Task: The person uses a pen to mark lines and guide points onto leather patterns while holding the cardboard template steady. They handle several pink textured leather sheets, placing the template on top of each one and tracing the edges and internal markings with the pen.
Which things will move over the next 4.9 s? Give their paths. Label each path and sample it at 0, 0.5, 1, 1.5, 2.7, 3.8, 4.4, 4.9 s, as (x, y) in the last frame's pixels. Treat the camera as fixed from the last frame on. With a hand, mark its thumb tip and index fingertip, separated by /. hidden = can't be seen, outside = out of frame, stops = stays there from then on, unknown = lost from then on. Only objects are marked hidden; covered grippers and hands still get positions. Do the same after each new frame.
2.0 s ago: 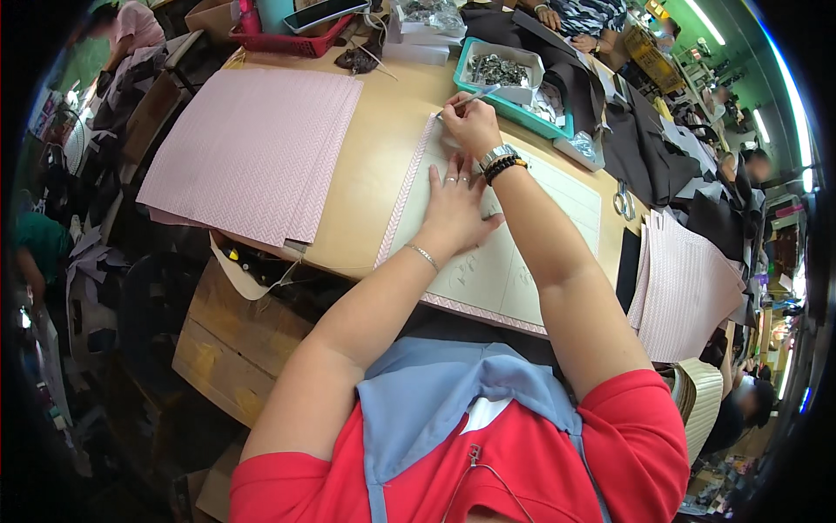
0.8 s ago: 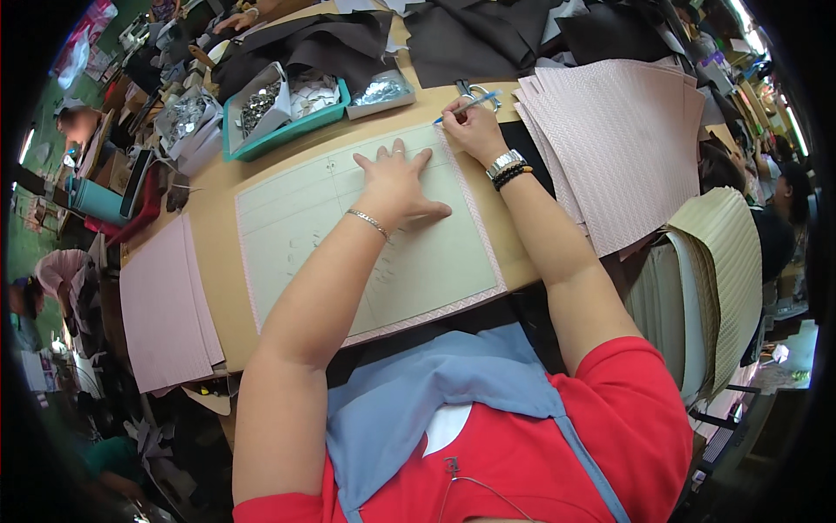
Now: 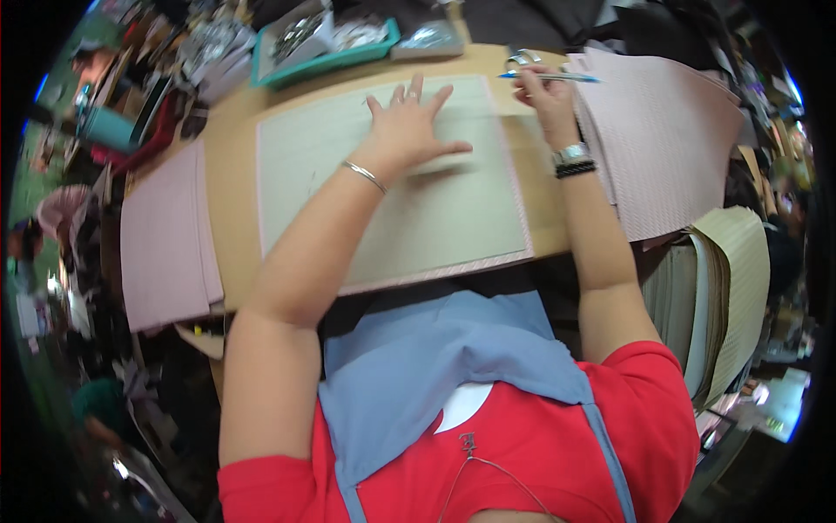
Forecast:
blue ballpoint pen: (549, 77) (352, 231) (323, 265) (490, 207) (402, 68) (401, 58) (396, 64) (506, 164)
pale cardboard template: (392, 190) (384, 184) (374, 178) (388, 189) stops
left hand: (462, 158)/(444, 91) (310, 245)/(299, 171) (312, 246)/(301, 169) (326, 239)/(308, 184) (339, 252)/(315, 161) (342, 253)/(316, 164) (340, 252)/(314, 162) (325, 215)/(280, 178)
right hand: (524, 70)/(519, 69) (334, 259)/(329, 254) (316, 289)/(313, 283) (456, 229)/(453, 224) (383, 79)/(388, 80) (380, 73)/(393, 81) (377, 79)/(390, 85) (486, 154)/(492, 139)

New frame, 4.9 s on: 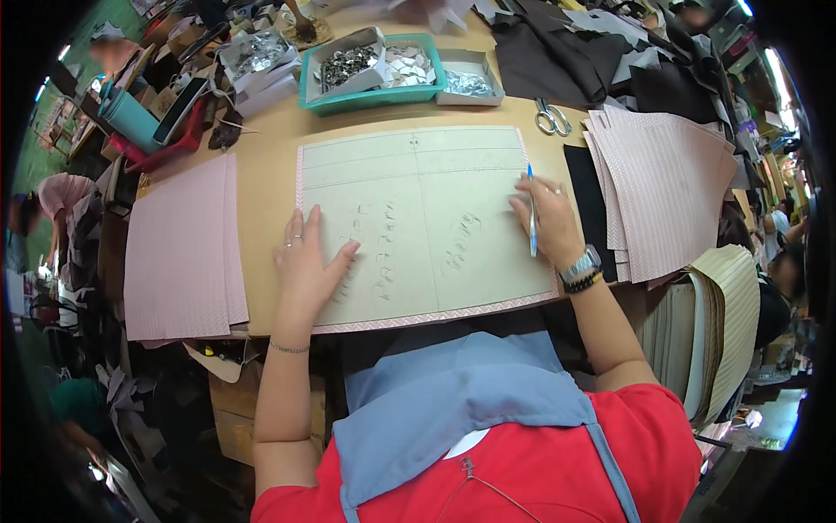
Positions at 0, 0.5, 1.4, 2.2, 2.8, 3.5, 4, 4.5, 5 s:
blue ballpoint pen: (532, 212) (540, 221) (637, 247) (720, 240) (581, 222) (551, 176) (537, 166) stops
pale cardboard template: (422, 225) (375, 220) (451, 210) (619, 121) (441, 228) (429, 219) (426, 214) stops
pink textured leather sheet: (431, 316) (521, 178) (664, 183) stops
pink textured leather sheet: (178, 252) (178, 252) (178, 252) (381, 241) (443, 300) stops
left hand: (358, 251)/(313, 210) (219, 249)/(214, 224) (271, 208)/(274, 187) (323, 259)/(296, 210) (342, 209)/(310, 172) (342, 203)/(303, 163) stops
right hand: (515, 202)/(520, 189) (529, 208)/(537, 204) (602, 228)/(592, 211) (723, 193)/(712, 175) (549, 202)/(542, 199) (523, 180)/(535, 146) (510, 173)/(520, 150) (509, 171)/(520, 146) (516, 170)/(523, 145)

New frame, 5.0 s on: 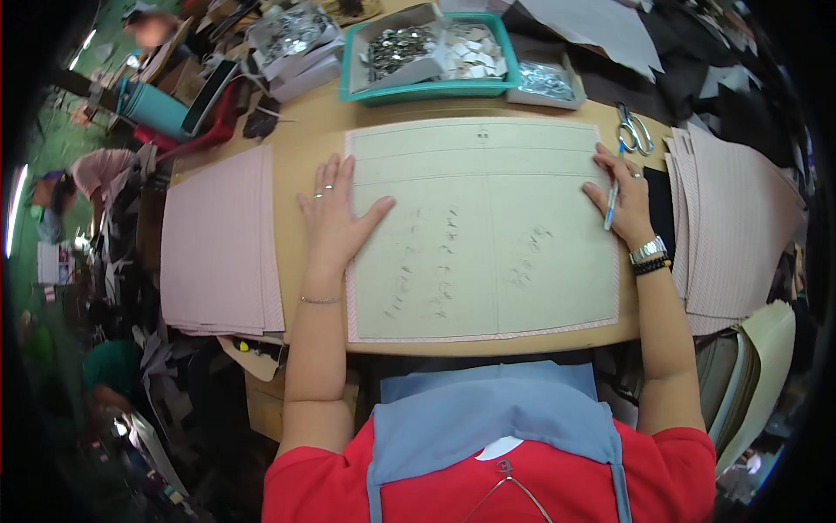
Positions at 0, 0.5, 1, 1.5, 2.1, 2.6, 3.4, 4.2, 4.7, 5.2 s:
blue ballpoint pen: (614, 187) (613, 185) (609, 184) (607, 177) (599, 171) (478, 109) (612, 193) (608, 192) (404, 101) (375, 99)
left hand: (386, 202)/(346, 159) (390, 199)/(344, 159) (381, 199)/(342, 157) (378, 191)/(340, 151) (430, 196)/(397, 157) (451, 209)/(404, 162) (442, 210)/(402, 162) (436, 212)/(398, 163) (456, 213)/(413, 160) (462, 211)/(416, 157)
right hand: (587, 187)/(598, 158) (586, 185)/(596, 153) (580, 185)/(593, 157) (577, 180)/(591, 150) (570, 177)/(584, 146) (451, 111)/(442, 103) (589, 195)/(598, 170) (592, 186)/(597, 163) (375, 116)/(380, 114) (350, 115)/(366, 111)

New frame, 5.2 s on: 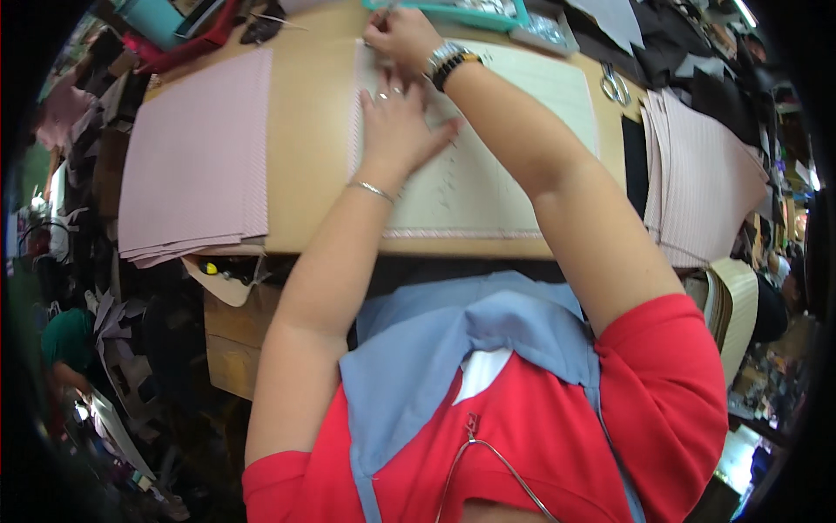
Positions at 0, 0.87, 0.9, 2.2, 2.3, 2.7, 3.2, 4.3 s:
blue ballpoint pen: (384, 20) (623, 83) (620, 82) (617, 80) (610, 74) (502, 40) (490, 38) (536, 58)
left hand: (458, 123)/(419, 72) (496, 118)/(477, 70) (514, 120)/(503, 70) (547, 122)/(537, 63) (498, 117)/(487, 55) (449, 151)/(431, 73) (452, 152)/(432, 74) (457, 145)/(433, 71)
right hand: (359, 29)/(371, 31) (597, 69)/(592, 70) (602, 68)/(596, 70) (601, 63)/(597, 63) (590, 62)/(585, 60) (489, 41)/(489, 44) (480, 42)/(483, 48) (500, 64)/(495, 66)

